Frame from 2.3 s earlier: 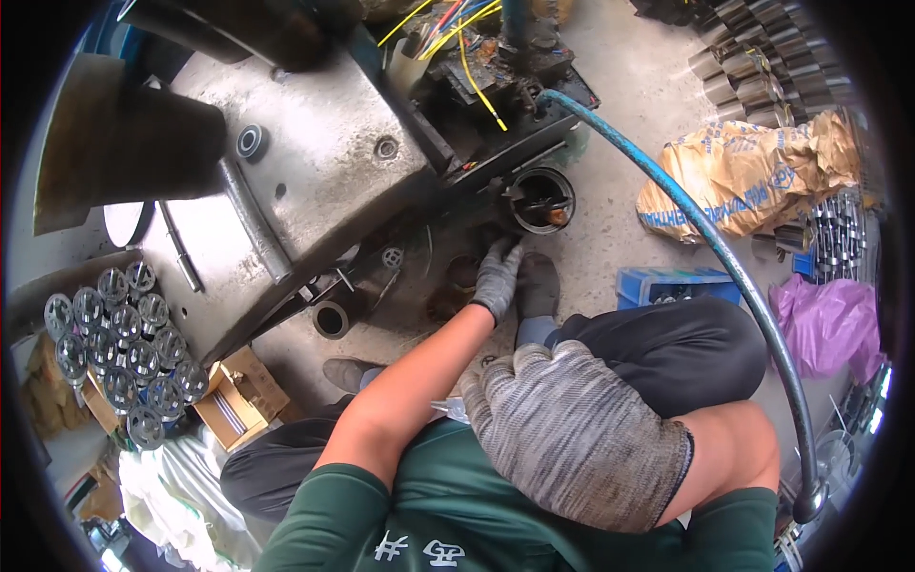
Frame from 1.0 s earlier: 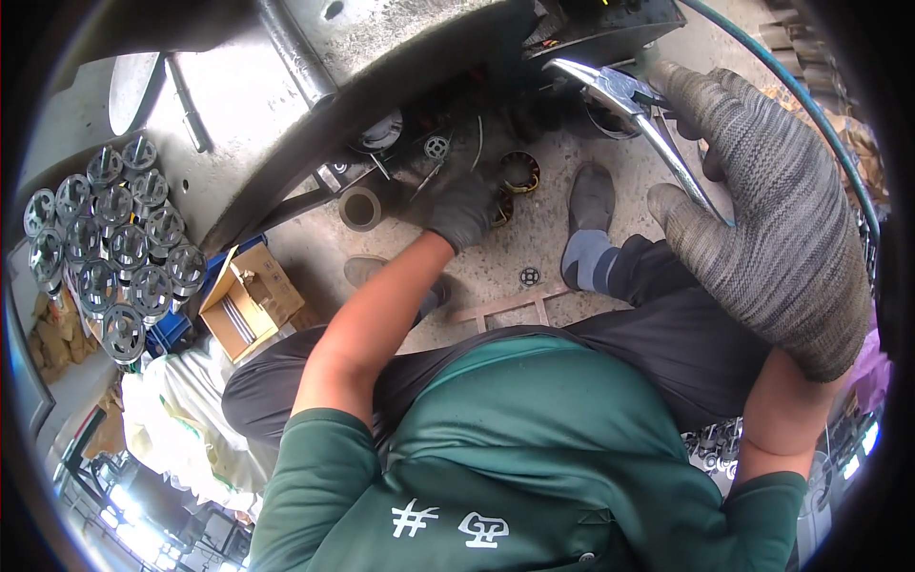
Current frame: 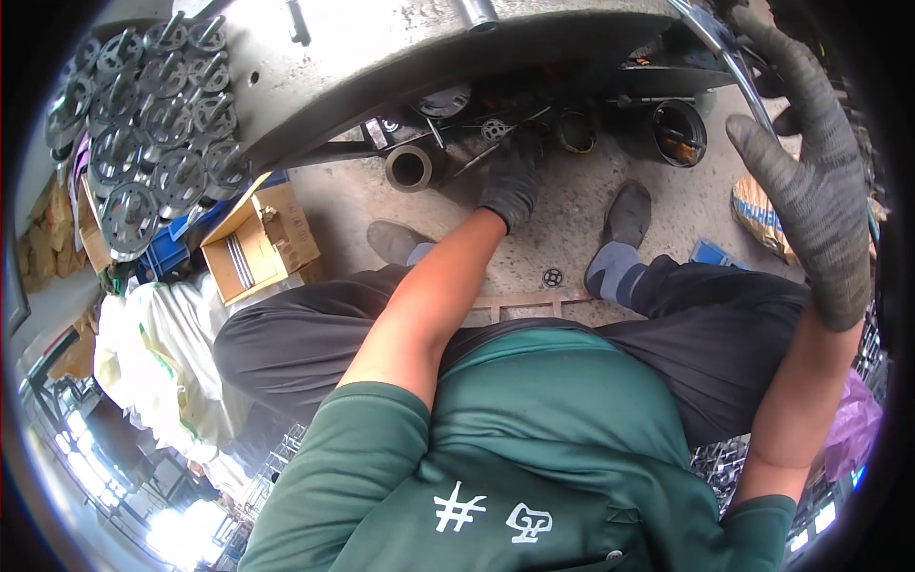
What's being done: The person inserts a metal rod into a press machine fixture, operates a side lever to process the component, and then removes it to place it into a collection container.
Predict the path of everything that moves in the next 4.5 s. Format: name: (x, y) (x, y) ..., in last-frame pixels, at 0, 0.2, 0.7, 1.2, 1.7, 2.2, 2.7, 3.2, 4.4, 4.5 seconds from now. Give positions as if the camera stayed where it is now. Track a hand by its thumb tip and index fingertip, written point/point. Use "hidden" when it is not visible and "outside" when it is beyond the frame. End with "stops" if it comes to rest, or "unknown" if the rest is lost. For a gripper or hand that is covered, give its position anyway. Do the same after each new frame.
steel pliers: (729, 54) (702, 1) outside outside stops
translucent plastic tube: hidden hidden hidden hidden hidden hidden hidden hidden (229, 337) (213, 353)
left hand: (539, 164)/(542, 140) (523, 210)/(526, 200) (502, 213)/(506, 207) (392, 198)/(393, 165) (127, 236)/(78, 236) (137, 229)/(155, 221) (132, 224)/(154, 200) (265, 312)/(269, 311) (221, 351)/(217, 348) (193, 359)/(187, 358)
right hand: (740, 113)/(740, 22) (706, 38)/outside outside outside (486, 13)/outside outside (505, 187)/(464, 162) (595, 167)/(578, 146) (379, 300)/(316, 237) (340, 323)/(274, 244)

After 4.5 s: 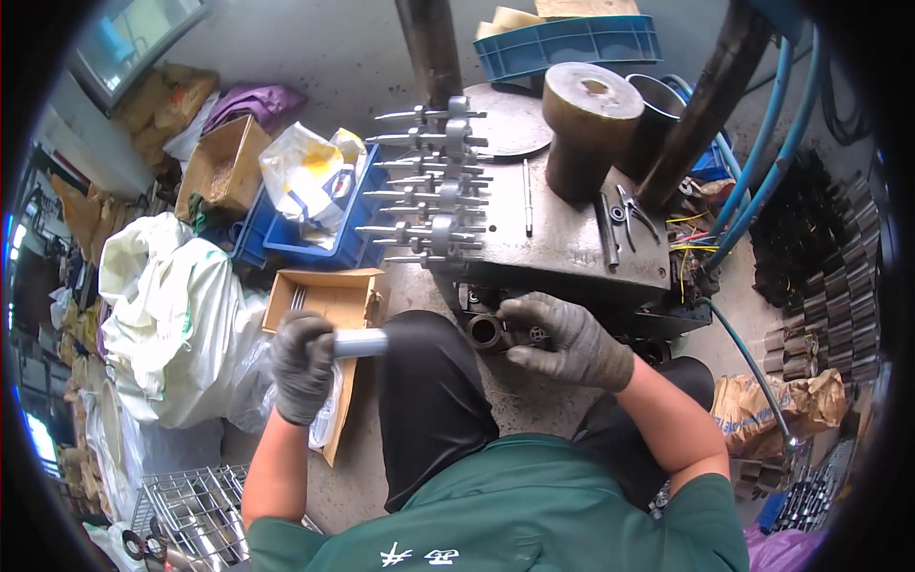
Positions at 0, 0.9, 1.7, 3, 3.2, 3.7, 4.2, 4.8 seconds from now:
translucent plastic tube: (357, 343) (661, 242) (667, 218) (596, 290) (574, 289) (117, 252) hidden hidden
left hand: (332, 334)/(326, 329) (582, 240)/(587, 252) (539, 231)/(564, 247) (587, 268)/(582, 263) (573, 290)/(561, 279) (114, 284)/(136, 274) (320, 242)/(348, 247) (475, 270)/(476, 264)
right hand: (515, 359)/(506, 311) (677, 237)/(679, 229) (673, 223)/(707, 187) (592, 296)/(593, 276) (585, 304)/(577, 273) (621, 269)/(606, 250) (669, 230)/(674, 213) (649, 231)/(656, 208)

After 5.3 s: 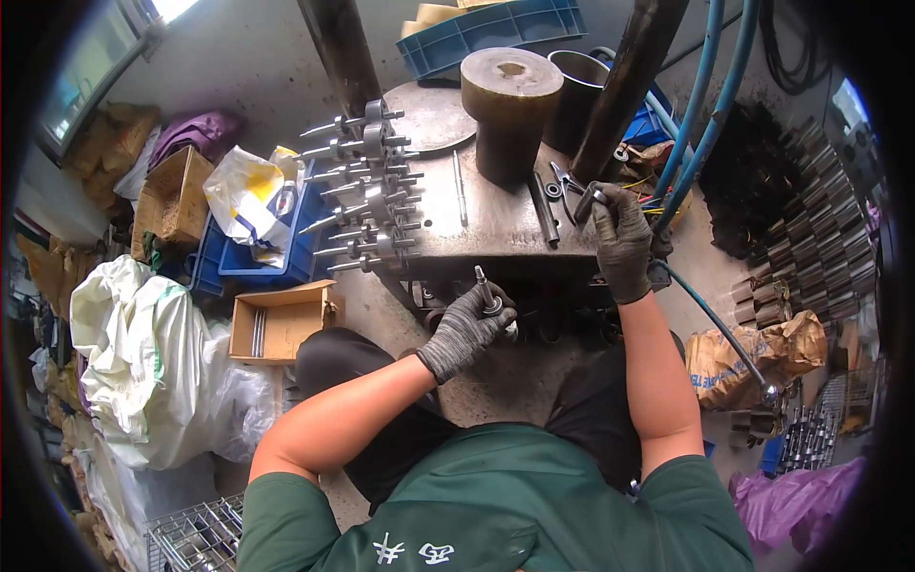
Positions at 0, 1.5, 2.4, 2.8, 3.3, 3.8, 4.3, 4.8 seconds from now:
long blue lever with ball knob: (719, 325) (719, 325) (719, 325) (702, 296) (719, 320) (697, 336) (695, 337) (696, 329)
metal rotor with shaft: (493, 306) (483, 292) (516, 265) (506, 128) (519, 31) (526, 36) (534, 36) (546, 37)
small ball bearing: (553, 189) (554, 226) (547, 68) (538, 70) (538, 70) (538, 70) (538, 70) hidden
left hand: (512, 313)/(505, 304) (500, 278)/(498, 281) (525, 286)/(526, 263) (525, 157)/(510, 108) (541, 46)/(526, 17) (546, 49)/(531, 18) (556, 47)/(540, 19) (561, 50)/(546, 38)
right hand: (592, 209)/(600, 190) (552, 235)/(559, 227) (554, 77)/(566, 56) (707, 343)/(717, 315) (720, 385)/(722, 358) (690, 421)/(698, 408) (687, 426)/(693, 411) (699, 416)/(700, 388)

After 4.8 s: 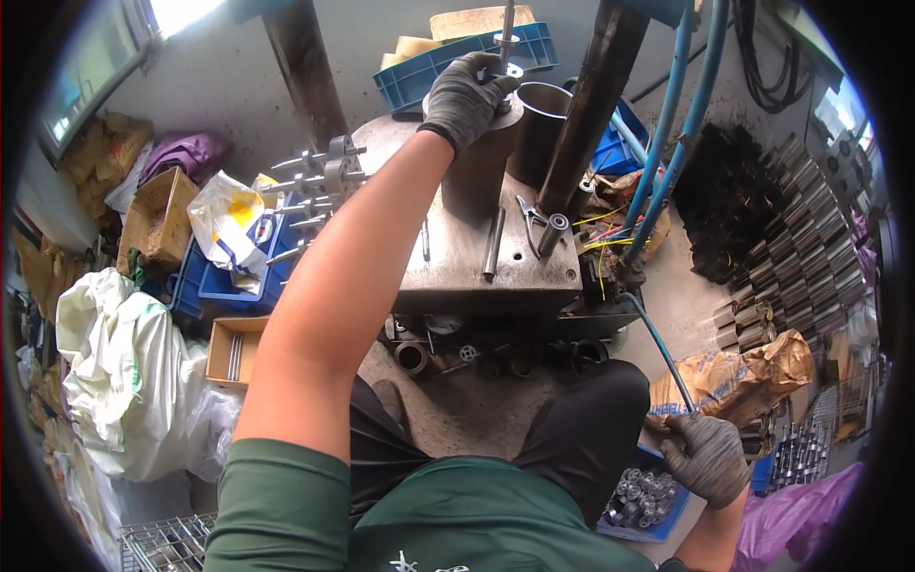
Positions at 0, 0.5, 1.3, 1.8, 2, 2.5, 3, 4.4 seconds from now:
long blue lever with ball knob: (665, 357) (662, 364) (667, 358) (698, 308) (697, 289) (696, 255) (678, 397) (678, 397)
metal rotor with shaft: (506, 69) (505, 69) (505, 71) (506, 72) (499, 73) (484, 66) (519, 322) hidden
left hand: (520, 81)/(507, 70) (519, 81)/(505, 70) (525, 83)/(508, 74) (521, 78)/(507, 65) (519, 81)/(505, 65) (495, 83)/(483, 61) (521, 352)/(526, 310) (516, 371)/(530, 330)
right hand: (669, 446)/(670, 418) (654, 462)/(662, 450) (670, 449)/(671, 421) (778, 273)/(782, 246) (779, 233)/(784, 204) (738, 159)/(741, 138) (746, 228)/(762, 199) outside

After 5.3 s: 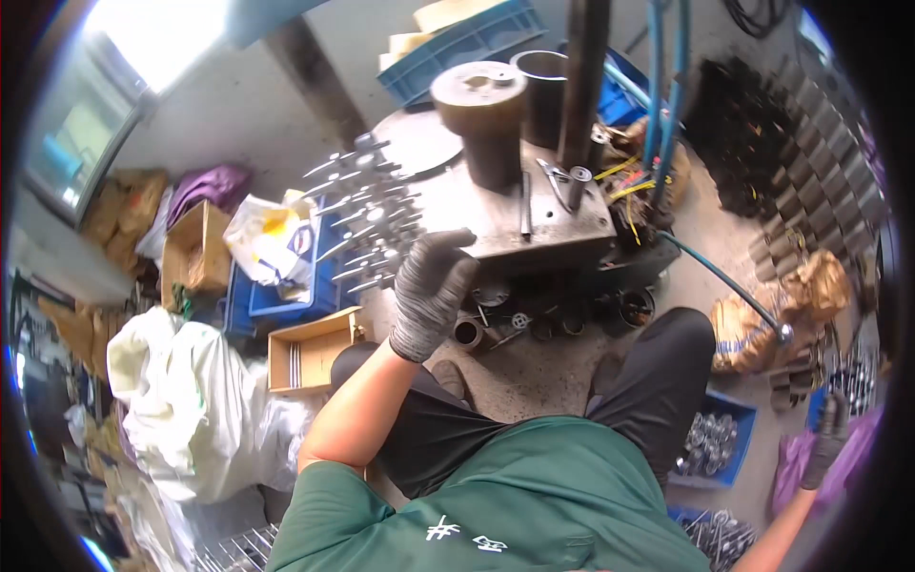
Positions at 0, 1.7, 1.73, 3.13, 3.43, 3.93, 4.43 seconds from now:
long blue lever with ball knob: (726, 277) (726, 277) (726, 277) (726, 277) (726, 277) (726, 277) (722, 256)
metal rotor with shaft: hidden hidden hidden (477, 115) (481, 43) (496, 47) (504, 48)
left hand: (473, 258)/(465, 231) (526, 218)/(526, 216) (526, 215)/(523, 213) (493, 135)/(476, 97) (497, 61)/(484, 32) (509, 59)/(495, 31) (524, 56)/(505, 28)
right hand: (830, 411)/(831, 400) (566, 122)/(565, 110) (556, 106)/(554, 92) (543, 299)/(537, 287) (538, 293)/(534, 279) (542, 322)/(536, 307) (732, 319)/(734, 280)

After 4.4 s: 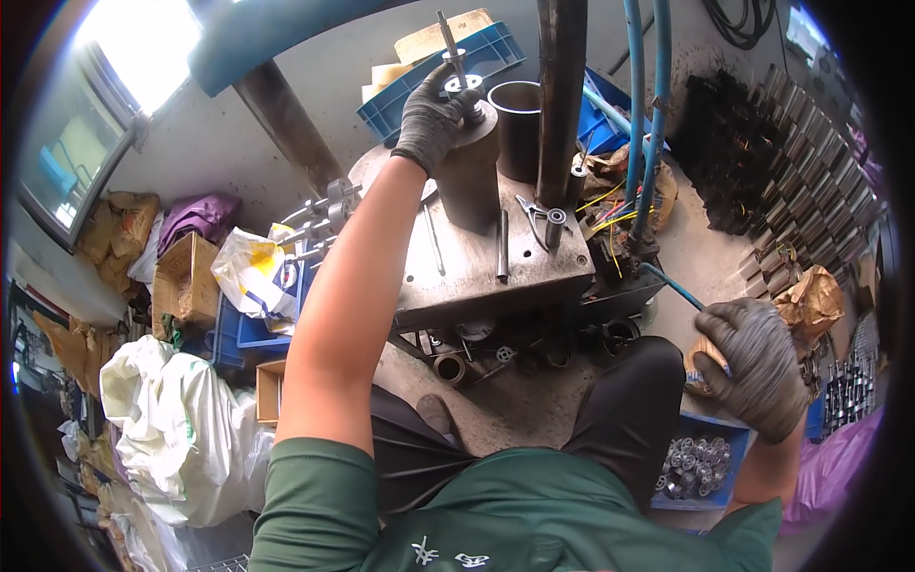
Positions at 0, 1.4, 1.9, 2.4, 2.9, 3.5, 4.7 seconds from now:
long blue lever with ball knob: (689, 297) (687, 330) (690, 327) (693, 320) (694, 324) (716, 253) (722, 306)
metal rotor with shaft: (462, 83) (470, 80) (466, 80) (467, 82) (468, 84) (468, 86) (575, 382)
left hand: (482, 91)/(464, 61) (488, 91)/(473, 62) (485, 93)/(469, 67) (481, 86)/(474, 77) (483, 87)/(474, 79) (485, 86)/(475, 79) (572, 432)/(582, 364)
right hand: (702, 359)/(705, 319) (696, 427)/(699, 411) (703, 415)/(699, 393) (708, 403)/(704, 378) (707, 408)/(701, 390) (760, 185)/(760, 162) (573, 408)/(600, 343)

